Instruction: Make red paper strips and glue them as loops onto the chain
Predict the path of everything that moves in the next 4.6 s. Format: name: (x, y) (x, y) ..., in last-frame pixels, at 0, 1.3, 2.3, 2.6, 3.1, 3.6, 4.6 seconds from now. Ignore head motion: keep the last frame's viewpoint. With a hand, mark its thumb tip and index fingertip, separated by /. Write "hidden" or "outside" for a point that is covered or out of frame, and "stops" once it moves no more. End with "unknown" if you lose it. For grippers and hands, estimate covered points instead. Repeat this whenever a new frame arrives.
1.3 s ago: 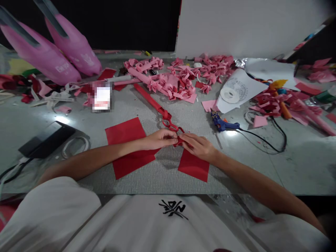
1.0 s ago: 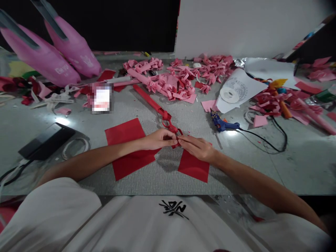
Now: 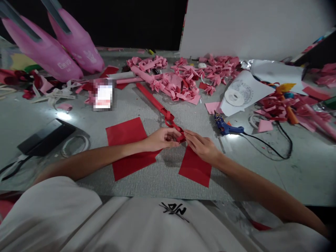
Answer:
blue hot glue gun: (224, 127) (224, 127) (211, 134) (208, 138) (208, 137) (206, 140) (204, 142)
left hand: (183, 145)/(182, 139) (174, 129)/(176, 127) (176, 129)/(177, 127) (176, 130)/(177, 127) (177, 133)/(178, 129) stops
right hand: (189, 141)/(180, 135) (244, 131)/(240, 118) (204, 141)/(205, 147) (202, 143)/(203, 148) (202, 143)/(206, 150) (200, 146)/(200, 148) (198, 148)/(196, 148)

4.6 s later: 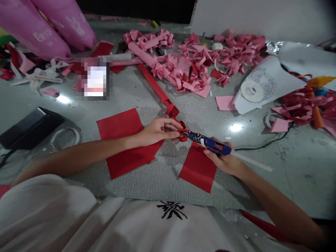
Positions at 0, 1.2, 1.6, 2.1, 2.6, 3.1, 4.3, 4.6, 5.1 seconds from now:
blue hot glue gun: (211, 144) (214, 146) (214, 147) (243, 140) (239, 141) (235, 141) stops
left hand: (182, 136)/(183, 131) (181, 133)/(182, 128) (181, 132)/(182, 128) (179, 129)/(180, 123) (180, 134)/(181, 126) (182, 141)/(181, 132) (179, 145)/(183, 145) (180, 145)/(184, 145) (182, 139)/(181, 136)
right hand: (204, 150)/(200, 149) (207, 151)/(213, 152) (207, 150)/(209, 150) (226, 144)/(227, 140) unknown

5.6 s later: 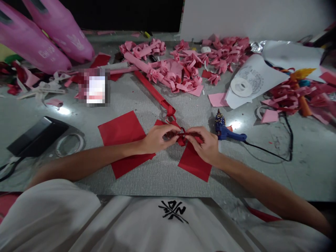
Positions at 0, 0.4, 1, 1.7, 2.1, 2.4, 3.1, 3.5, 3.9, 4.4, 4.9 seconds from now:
left hand: (178, 137)/(180, 133) (177, 134)/(178, 133) (178, 138)/(180, 134) (181, 138)/(180, 138) (180, 132)/(178, 135) (180, 135)/(179, 138) (180, 135)/(178, 137) (179, 132)/(180, 130) (179, 132)/(181, 130) (182, 143)/(182, 128) (179, 147)/(186, 132)
right hand: (187, 136)/(187, 133) (187, 136)/(185, 133) (183, 139)/(183, 136) (186, 138)/(183, 139) (190, 135)/(191, 140) (180, 141)/(182, 139) (190, 137)/(189, 141) (203, 125)/(203, 132) (239, 110)/(233, 98) (195, 133)/(188, 124) (178, 143)/(182, 143)

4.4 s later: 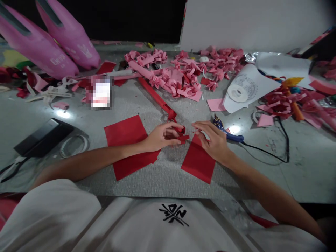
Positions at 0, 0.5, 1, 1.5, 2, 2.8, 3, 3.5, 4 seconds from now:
left hand: (182, 144)/(183, 130) (179, 149)/(187, 134) (180, 142)/(183, 129) (175, 131)/(178, 126) (184, 143)/(177, 144) (183, 142)/(177, 145) (183, 143)/(178, 146) (184, 148)/(176, 148) (183, 145)/(176, 147)
right hand: (195, 135)/(189, 127) (179, 145)/(183, 145) (184, 142)/(181, 137) (190, 138)/(183, 131) (188, 138)/(187, 129) (188, 140)/(183, 133) (186, 141)/(181, 137) (186, 143)/(184, 141) (187, 142)/(185, 141)

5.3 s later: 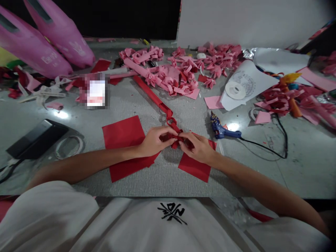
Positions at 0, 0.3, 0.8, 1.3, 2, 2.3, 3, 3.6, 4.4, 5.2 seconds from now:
left hand: (177, 139)/(177, 137) (175, 139)/(177, 137) (177, 139)/(176, 137) (176, 140)/(176, 135) (179, 145)/(176, 141) (178, 140)/(175, 145) (178, 135)/(175, 140) (178, 135)/(174, 141) (179, 136)/(175, 141) (179, 142)/(173, 145)
right hand: (180, 143)/(178, 137) (180, 144)/(177, 139) (180, 144)/(178, 139) (179, 146)/(176, 139) (184, 142)/(180, 138) (184, 143)/(179, 140) (186, 139)/(180, 136) (185, 139)/(179, 135) (186, 135)/(185, 133) (179, 140)/(180, 144)

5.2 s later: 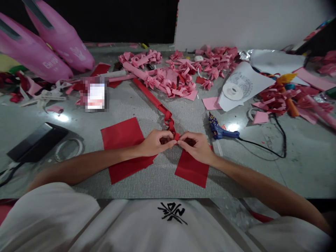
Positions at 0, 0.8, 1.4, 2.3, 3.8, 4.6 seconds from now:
red paper chain with rolled paper handle: (166, 113) (166, 113) (166, 113) (166, 113) (171, 115) (180, 102)
left hand: (178, 143)/(172, 146) (175, 140)/(170, 145) (176, 143)/(172, 146) (175, 137)/(171, 142) (175, 140)/(173, 143) (178, 167)/(189, 159)
right hand: (178, 141)/(179, 145) (180, 139)/(179, 142) (178, 142)/(180, 146) (184, 136)/(188, 145) (211, 114)/(212, 111) (230, 96)/(230, 94)

